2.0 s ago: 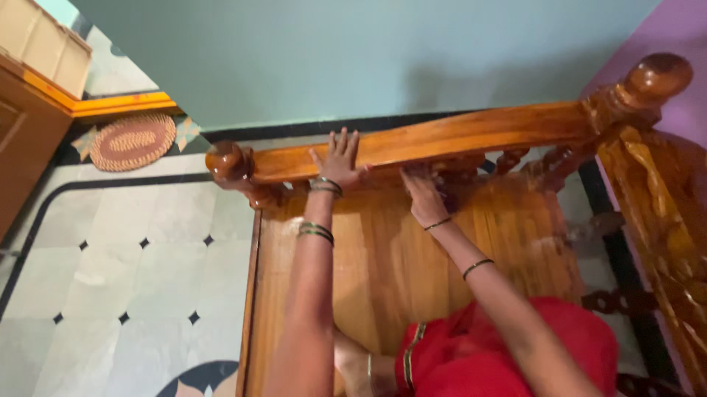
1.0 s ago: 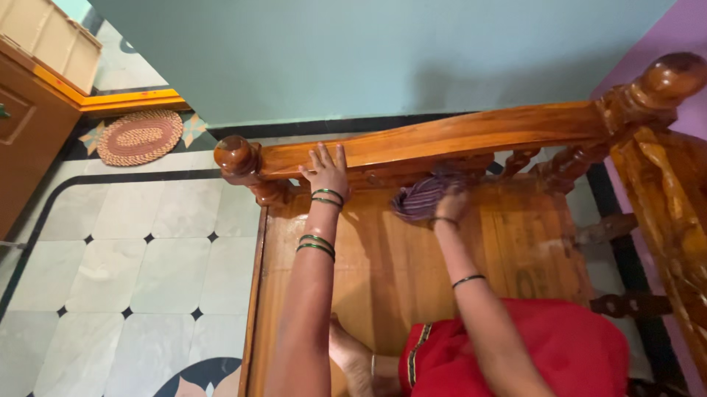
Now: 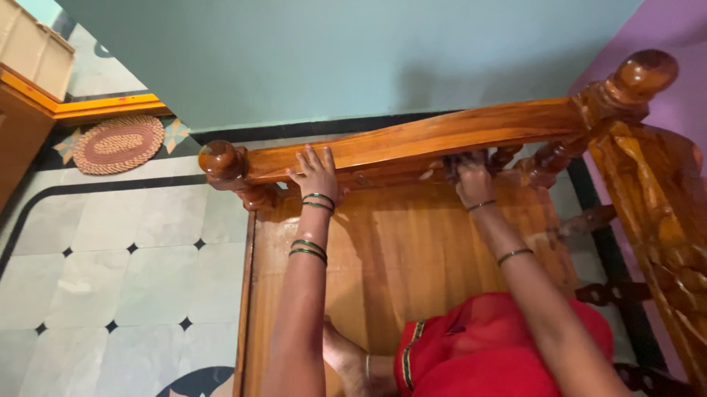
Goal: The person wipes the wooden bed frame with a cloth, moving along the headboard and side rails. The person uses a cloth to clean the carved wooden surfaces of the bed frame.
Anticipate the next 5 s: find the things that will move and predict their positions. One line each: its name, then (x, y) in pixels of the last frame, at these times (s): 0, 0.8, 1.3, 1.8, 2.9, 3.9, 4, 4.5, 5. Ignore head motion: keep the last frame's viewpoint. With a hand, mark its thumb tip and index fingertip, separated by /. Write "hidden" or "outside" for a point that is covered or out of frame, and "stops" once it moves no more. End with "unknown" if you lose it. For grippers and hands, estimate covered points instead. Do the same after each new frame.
purple striped cloth: (455, 168) (445, 185) (443, 215) (421, 213) (446, 213) (384, 227) (383, 225) (392, 220) (379, 211)
left hand: (348, 192)/(324, 146) (350, 193)/(322, 147) (351, 191)/(321, 146) (350, 192)/(323, 146) (347, 189)/(316, 144) (328, 173)/(333, 144) (327, 175)/(334, 143) (340, 166)/(342, 135) (341, 168)/(343, 136)
right hand: (461, 172)/(457, 166) (435, 192)/(434, 176) (436, 193)/(440, 192) (423, 174)/(431, 169) (453, 184)/(457, 180) (362, 193)/(370, 175) (369, 194)/(372, 172) (381, 189)/(382, 186) (354, 182)/(369, 163)

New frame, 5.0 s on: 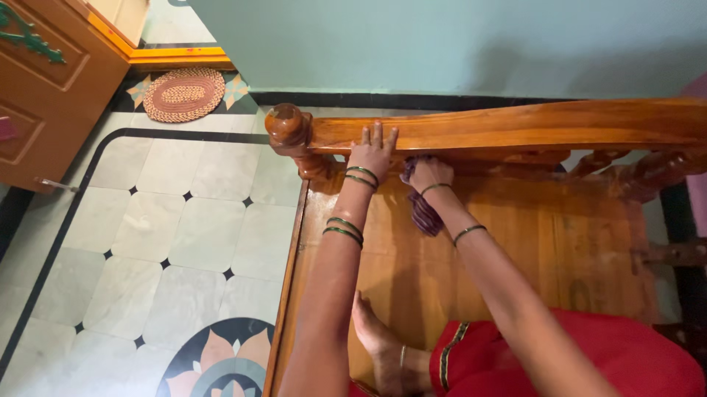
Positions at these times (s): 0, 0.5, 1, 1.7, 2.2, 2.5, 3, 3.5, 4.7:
purple striped cloth: (422, 207) (433, 218) (441, 206) (394, 202) (401, 186) (424, 225) (495, 191) (499, 179) (527, 199)
left hand: (388, 159)/(395, 126) (376, 147)/(381, 124) (392, 165)/(395, 140) (397, 158)/(391, 130) (389, 158)/(391, 129) (386, 174)/(393, 139) (406, 191)/(415, 164) (421, 183)/(429, 146) (422, 181)/(429, 140)
right hand: (400, 175)/(418, 157) (442, 201)/(443, 199) (437, 167)/(447, 169) (386, 164)/(394, 165) (395, 194)/(394, 184) (430, 213)/(421, 203) (535, 171)/(521, 166) (514, 172)/(515, 163) (549, 195)/(554, 187)

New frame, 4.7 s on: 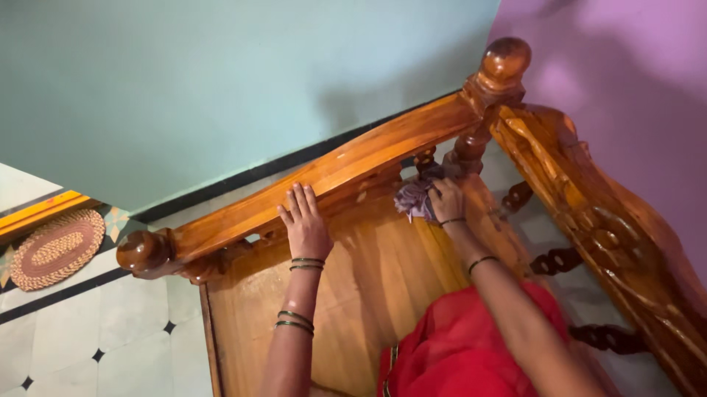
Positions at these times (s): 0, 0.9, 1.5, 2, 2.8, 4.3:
purple striped cloth: (416, 197) (416, 175) (407, 174) (433, 179) (432, 202) (457, 185)
right hand: (431, 188)/(432, 179) (421, 155)/(434, 143) (412, 166)/(430, 157) (423, 180)/(427, 177) (395, 207)/(404, 186) (441, 171)/(475, 159)

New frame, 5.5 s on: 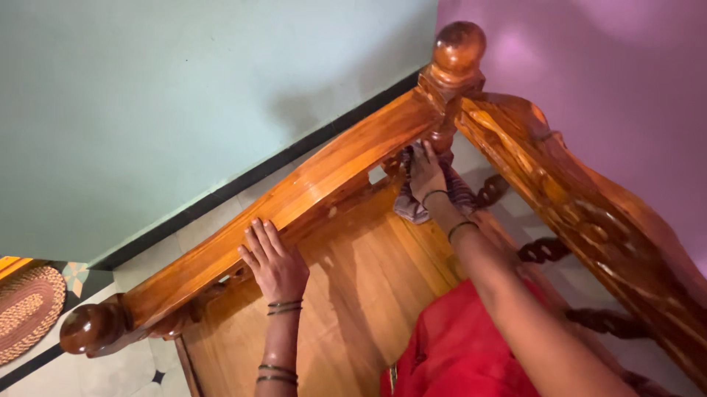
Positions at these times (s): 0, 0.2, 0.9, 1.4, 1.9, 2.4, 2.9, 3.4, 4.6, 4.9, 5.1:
purple striped cloth: (425, 196) (437, 189) (429, 170) (431, 173) (456, 184) (438, 167) (461, 187) (457, 177) (465, 173) (435, 199) (430, 193)
left hand: (293, 244)/(264, 221) (292, 244)/(268, 221) (297, 244)/(266, 221) (305, 233)/(270, 217) (302, 242)/(273, 217) (297, 236)/(271, 216) (302, 240)/(272, 221) (302, 238)/(277, 216) (319, 254)/(295, 215) stops
right hand: (416, 175)/(415, 157) (405, 162)/(408, 148) (430, 151)/(446, 145) (452, 139)/(447, 129) (412, 169)/(417, 149) (440, 156)/(437, 156) (425, 142)/(457, 132) (442, 169)/(454, 151) (497, 108)/(487, 103) (409, 134)/(432, 111) (419, 126)/(439, 111)

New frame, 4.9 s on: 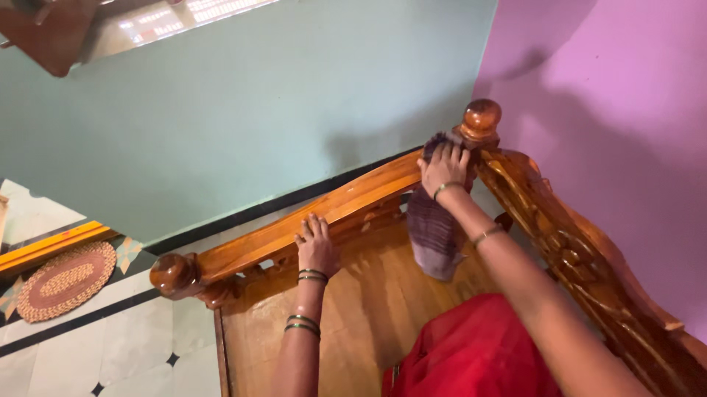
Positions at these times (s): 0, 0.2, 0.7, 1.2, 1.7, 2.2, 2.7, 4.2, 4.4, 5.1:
purple striped cloth: (435, 215) (431, 211) (426, 214) (394, 224) (379, 211) (437, 228) (428, 244) (484, 139) (482, 147) (475, 161)
left hand: (334, 251)/(319, 216) (337, 250)/(321, 214) (353, 240)/(329, 216) (375, 189)/(371, 187) (311, 177)/(321, 173) (417, 228)/(396, 203) (391, 203)/(382, 202) (393, 190)/(386, 181) (393, 212)/(376, 190) (395, 208)/(378, 190)
right hand: (418, 160)/(438, 145) (427, 155)/(443, 146) (420, 175)/(410, 177) (409, 167)/(397, 162) (412, 188)/(411, 187) (411, 201)/(411, 197) (423, 190)/(428, 181) (471, 117)/(482, 85) (462, 112)/(477, 113) (522, 131)/(515, 111)

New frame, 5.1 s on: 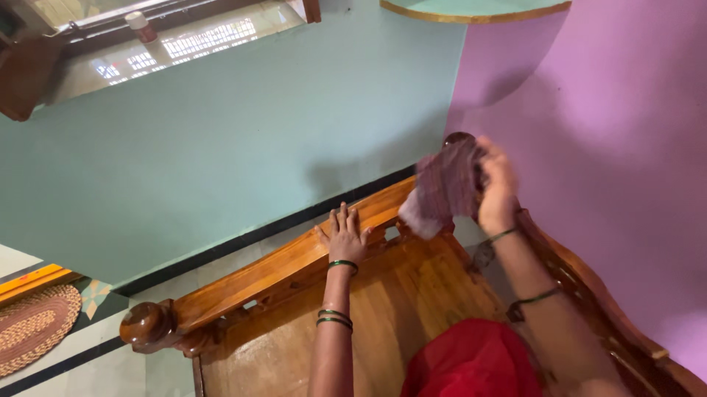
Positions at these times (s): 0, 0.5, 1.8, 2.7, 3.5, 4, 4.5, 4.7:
purple striped cloth: (446, 185) (485, 104) (453, 176) (434, 150) (438, 160) (456, 147) (407, 229) (417, 228)
left hand: (369, 227)/(352, 210) (369, 227)/(352, 210) (365, 226)/(348, 207) (354, 221)/(338, 203) stops
right hand: (488, 159)/(481, 140) (505, 91)/(510, 66) (442, 165)/(437, 146) (429, 159)/(461, 118) (431, 150)/(437, 137) (424, 164)/(432, 163) (423, 199)/(411, 201) (439, 202)/(425, 197)

